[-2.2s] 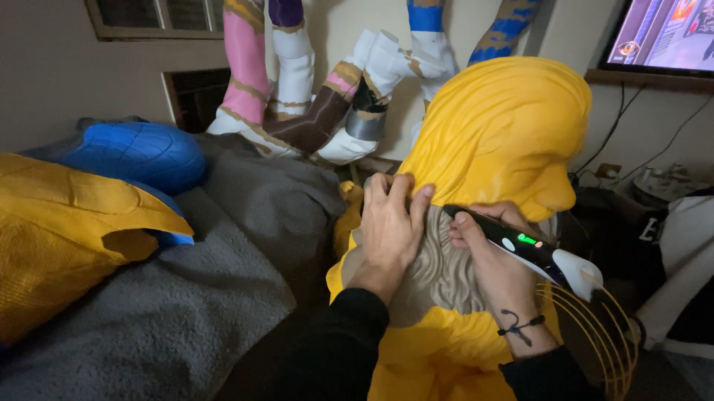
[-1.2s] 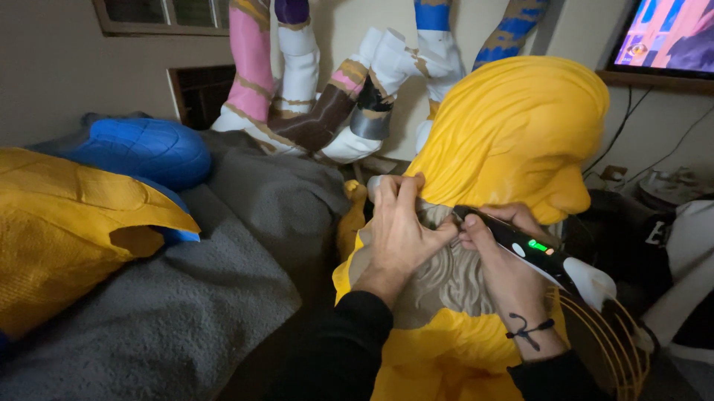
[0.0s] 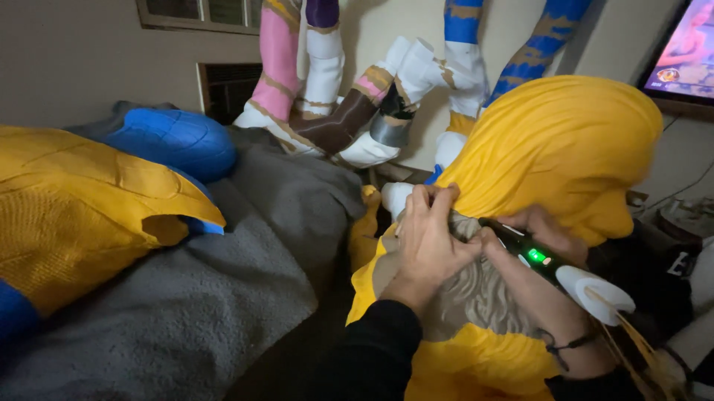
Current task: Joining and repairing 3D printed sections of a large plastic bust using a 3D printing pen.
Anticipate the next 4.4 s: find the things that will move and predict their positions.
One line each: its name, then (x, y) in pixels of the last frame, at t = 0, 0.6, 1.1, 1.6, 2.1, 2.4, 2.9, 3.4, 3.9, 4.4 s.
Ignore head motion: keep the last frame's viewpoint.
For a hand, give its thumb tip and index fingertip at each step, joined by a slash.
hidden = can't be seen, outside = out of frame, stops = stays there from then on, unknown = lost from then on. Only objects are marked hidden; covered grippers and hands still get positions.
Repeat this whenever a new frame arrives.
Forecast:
black and white 3D printing pen: (547, 264) (542, 271) (539, 279) (551, 281) (566, 280) (575, 275) (584, 296) (588, 312) (590, 303) (588, 299)
left hand: (484, 234)/(455, 189) (480, 237)/(454, 188) (477, 237)/(454, 187) (482, 238)/(453, 188) (482, 217)/(454, 190) (483, 221)/(456, 190) (489, 223)/(453, 189) stops
right hand: (488, 232)/(509, 226) (480, 236)/(501, 224) (479, 238)/(500, 223) (486, 243)/(510, 226) (497, 237)/(520, 229) (501, 239)/(522, 231) (516, 245)/(541, 240) (527, 253)/(557, 255) (526, 251)/(552, 244) (523, 250)/(550, 241)

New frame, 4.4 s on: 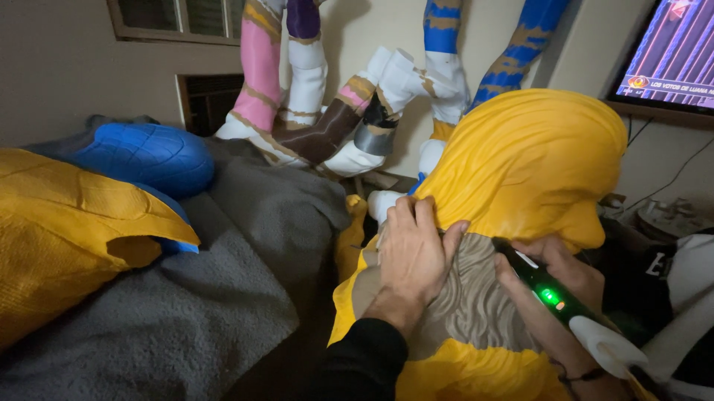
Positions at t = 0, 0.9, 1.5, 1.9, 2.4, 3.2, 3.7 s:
black and white 3D printing pen: (560, 306) (551, 300) (545, 296) (545, 296) (551, 298) (544, 297) (545, 302)
right hand: (497, 258)/(522, 250) (486, 255)/(510, 243) (481, 253)/(501, 241) (478, 252)/(498, 241) (479, 253)/(499, 244) (481, 253)/(502, 243) (486, 255)/(507, 245)

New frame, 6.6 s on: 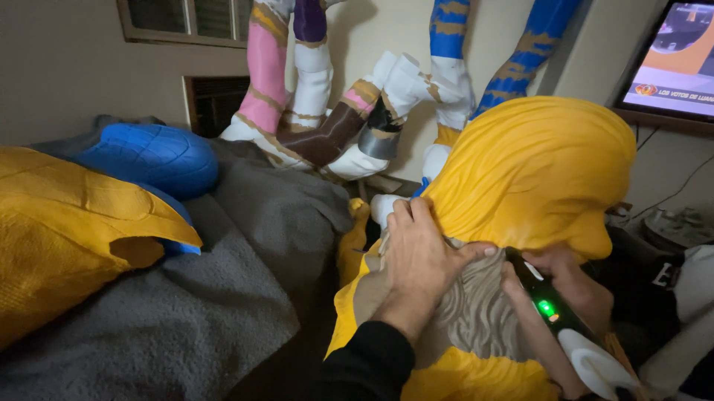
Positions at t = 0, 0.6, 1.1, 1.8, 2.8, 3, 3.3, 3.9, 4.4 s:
black and white 3D printing pen: (553, 319) (617, 338) (640, 367) (556, 347) (561, 349) (564, 347) (560, 347) stops
yellow and gray bearded plastic bust: (491, 241) (486, 258) (497, 261) (491, 240) (494, 247) (493, 248) (493, 248) (503, 250) (503, 250)
left hand: (493, 254)/(424, 206) (490, 259)/(418, 188) (490, 251)/(428, 184) (557, 142)/(500, 67) (564, 154)/(512, 95) (561, 156)/(509, 97) (561, 157)/(510, 97) (533, 187)/(514, 109) (525, 192)/(514, 107)
right hand: (500, 396)/(522, 381) (546, 281)/(545, 280) (568, 305)/(571, 308) (526, 295)/(539, 301) (533, 300)/(553, 305) (535, 299)/(554, 303) (529, 297)/(553, 304) (526, 294)/(547, 301) (522, 293)/(545, 301)

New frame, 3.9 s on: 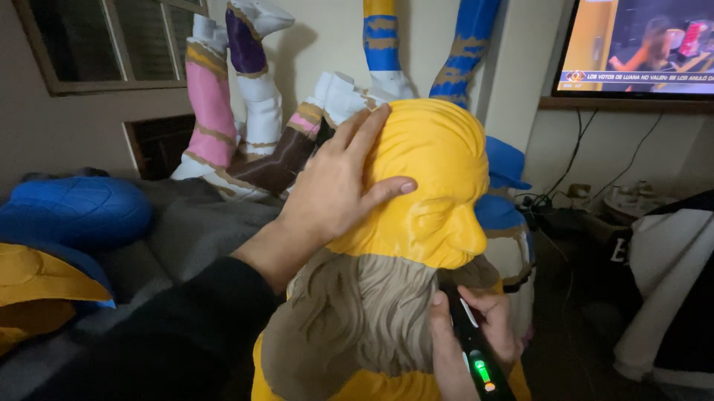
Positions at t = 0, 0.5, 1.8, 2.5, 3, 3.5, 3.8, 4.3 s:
black and white 3D printing pen: (473, 351) (470, 351) (467, 343) (480, 348) (493, 348) (478, 347) (480, 346) (465, 345)
yellow and gray bearded plastic bust: (396, 255) (395, 256) (402, 251) (404, 250) (410, 249) (409, 250) (411, 249) (416, 250)
left hand: (414, 184)/(383, 104) (409, 189)/(380, 101) (425, 265)/(374, 127) (433, 270)/(371, 131) (422, 269)/(381, 143) (423, 269)/(384, 143) (413, 264)/(384, 141) (404, 256)/(390, 143)
right hand: (440, 297)/(462, 302) (435, 297)/(458, 302) (435, 290)/(459, 293) (444, 290)/(467, 298) (458, 289)/(481, 299) (444, 291)/(466, 297) (445, 291)/(468, 298) (434, 287)/(460, 291)

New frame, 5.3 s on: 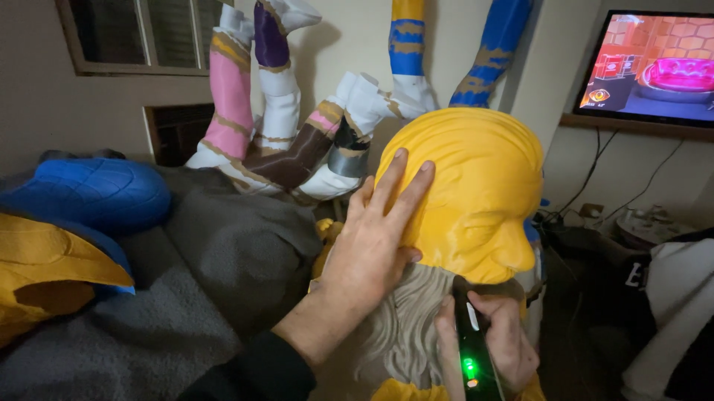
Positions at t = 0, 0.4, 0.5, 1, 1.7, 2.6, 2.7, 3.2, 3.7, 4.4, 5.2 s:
black and white 3D printing pen: (472, 352) (466, 351) (466, 351) (462, 349) (455, 345) (466, 351) (466, 352) (472, 354) stops
left hand: (413, 260)/(427, 165) (412, 262)/(427, 165) (413, 263)/(427, 166) (411, 264)/(428, 167) (413, 265)/(430, 168) (412, 264)/(428, 167) (412, 264)/(428, 168) (411, 265)/(426, 168) (440, 284)/(418, 163) (439, 284)/(426, 166) (448, 288)/(420, 166)
right hand: (443, 299)/(474, 306) (432, 298)/(462, 302) (432, 296)/(461, 300) (434, 294)/(464, 299) (431, 289)/(460, 294) (439, 295)/(467, 303) (440, 297)/(469, 305) (444, 304)/(475, 309) (446, 307)/(477, 311) (442, 301)/(471, 309) (444, 310)/(474, 312)

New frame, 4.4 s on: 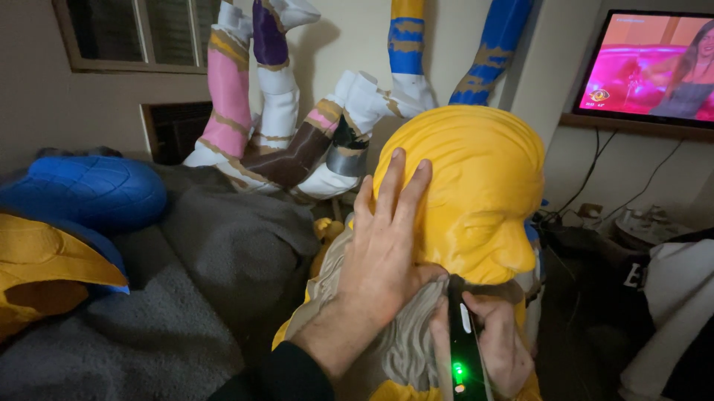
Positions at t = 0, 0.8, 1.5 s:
black and white 3D printing pen: (464, 353) (469, 355) (483, 371)
left hand: (437, 282)/(424, 162) (446, 285)/(418, 163) (459, 282)/(421, 161)
right hand: (440, 299)/(469, 306) (442, 308)/(473, 309) (453, 324)/(480, 324)

